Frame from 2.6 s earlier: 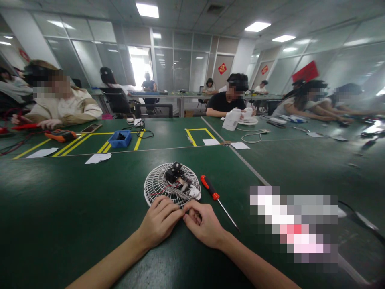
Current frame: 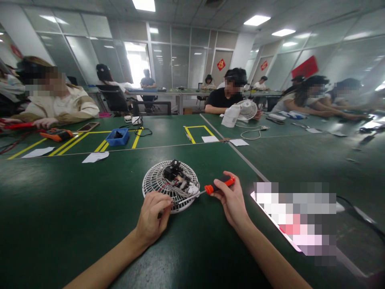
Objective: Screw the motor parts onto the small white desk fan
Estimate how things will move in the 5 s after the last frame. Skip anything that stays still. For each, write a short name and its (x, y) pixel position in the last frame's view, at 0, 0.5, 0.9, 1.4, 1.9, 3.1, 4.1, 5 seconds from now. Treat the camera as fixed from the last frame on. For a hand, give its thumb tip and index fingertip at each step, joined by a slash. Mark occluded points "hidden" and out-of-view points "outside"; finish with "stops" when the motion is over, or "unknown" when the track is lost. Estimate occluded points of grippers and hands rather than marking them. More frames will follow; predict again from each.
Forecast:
orange and black screwdriver: (209, 189) (209, 188) (210, 188) (209, 188) (209, 188) (193, 195) (204, 206) (207, 203)
left hand: (168, 204)/(170, 203) (166, 203)/(168, 206) (166, 203)/(168, 205) (167, 203)/(167, 205) (168, 203)/(168, 206) (151, 194)/(151, 192) (160, 206)/(164, 207) (162, 208)/(166, 211)
right hand: (214, 178)/(224, 173) (214, 178)/(226, 174) (215, 178)/(225, 174) (215, 178)/(226, 175) (214, 178)/(225, 174) (204, 194)/(210, 196) (209, 200)/(216, 216) (211, 199)/(214, 207)

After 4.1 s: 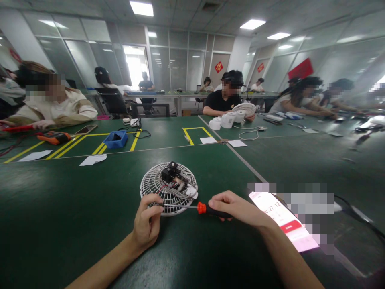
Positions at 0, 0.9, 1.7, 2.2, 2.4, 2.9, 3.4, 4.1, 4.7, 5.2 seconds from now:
orange and black screwdriver: (202, 208) (205, 205) (206, 212) (204, 211) (207, 207) (220, 193) (219, 193) (218, 194) stops
left hand: (157, 208)/(161, 210) (159, 210)/(163, 214) (161, 210)/(165, 210) (162, 210)/(165, 206) (167, 219)/(161, 193) (169, 188)/(167, 177) (176, 181)/(176, 177) (179, 183)/(176, 179) (178, 182)/(175, 179) (176, 182)/(178, 178)
right hand: (206, 202)/(214, 218) (209, 201)/(212, 208) (208, 217)/(207, 215) (208, 218)/(206, 212) (210, 214)/(208, 209) (220, 197)/(222, 200) (220, 195)/(221, 200) (219, 205)/(225, 197) (216, 199)/(220, 201) (218, 190)/(223, 202)

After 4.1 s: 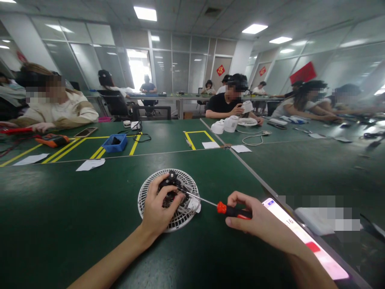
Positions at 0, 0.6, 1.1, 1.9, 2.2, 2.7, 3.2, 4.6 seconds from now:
white fan grille with motor: (168, 198) (169, 199) (168, 199) (168, 199) (168, 199) (166, 203) (164, 204) (163, 205)
left hand: (179, 193)/(176, 190) (178, 193)/(175, 190) (176, 192)/(178, 188) (176, 192)/(179, 189) (177, 193)/(178, 189) (175, 194)/(175, 191) (172, 198)/(172, 194) (173, 198)/(170, 181)
right hand: (223, 222)/(229, 211) (221, 215)/(224, 215) (222, 204)/(227, 216) (221, 203)/(226, 216) (219, 214)/(224, 214) (223, 229)/(224, 208) (220, 214)/(219, 216) (217, 211)/(221, 215)

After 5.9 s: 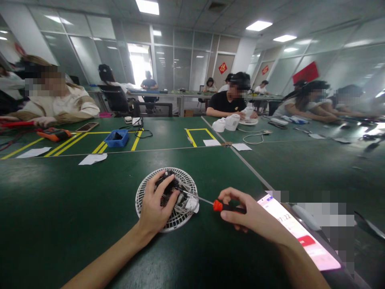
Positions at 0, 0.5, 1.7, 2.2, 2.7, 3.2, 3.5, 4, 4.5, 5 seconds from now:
left hand: (175, 190)/(173, 175) (175, 190)/(173, 175) (174, 191)/(172, 176) (175, 190)/(173, 176) (175, 189)/(172, 178) (174, 190)/(172, 180) (174, 189)/(172, 179) (173, 190)/(173, 188) stops
right hand: (218, 211)/(221, 205) (219, 199)/(225, 214) (219, 202)/(224, 220) (221, 215)/(224, 206) (223, 203)/(224, 202) (222, 197)/(225, 200) (227, 187)/(225, 195) (227, 190)/(225, 193) (224, 189)/(224, 194) (223, 191)/(220, 197)

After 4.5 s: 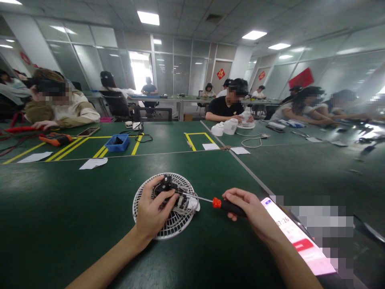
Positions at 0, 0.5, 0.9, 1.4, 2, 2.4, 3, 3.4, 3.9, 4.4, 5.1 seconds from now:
right hand: (223, 193)/(223, 197) (222, 194)/(219, 200) (224, 197)/(227, 194) (224, 192)/(222, 198) (227, 188)/(222, 194) (226, 198)/(225, 192) (227, 191)/(221, 189) (228, 199)/(224, 188) (227, 194)/(224, 190) (228, 186)/(222, 193) (227, 187)/(224, 192)

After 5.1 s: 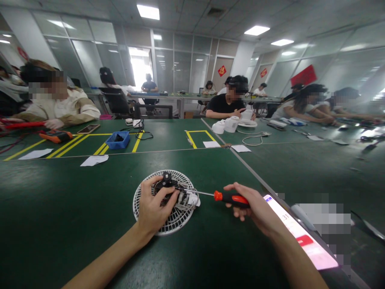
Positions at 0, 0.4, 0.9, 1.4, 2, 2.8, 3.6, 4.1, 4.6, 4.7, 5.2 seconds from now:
right hand: (229, 185)/(225, 189) (228, 194)/(228, 188) (228, 190)/(225, 189) (231, 182)/(223, 190) (229, 186)/(222, 192) (226, 193)/(225, 191) (229, 190)/(225, 190) (227, 194)/(223, 191) (228, 194)/(227, 191) (229, 196)/(228, 191) (228, 188)/(221, 195)

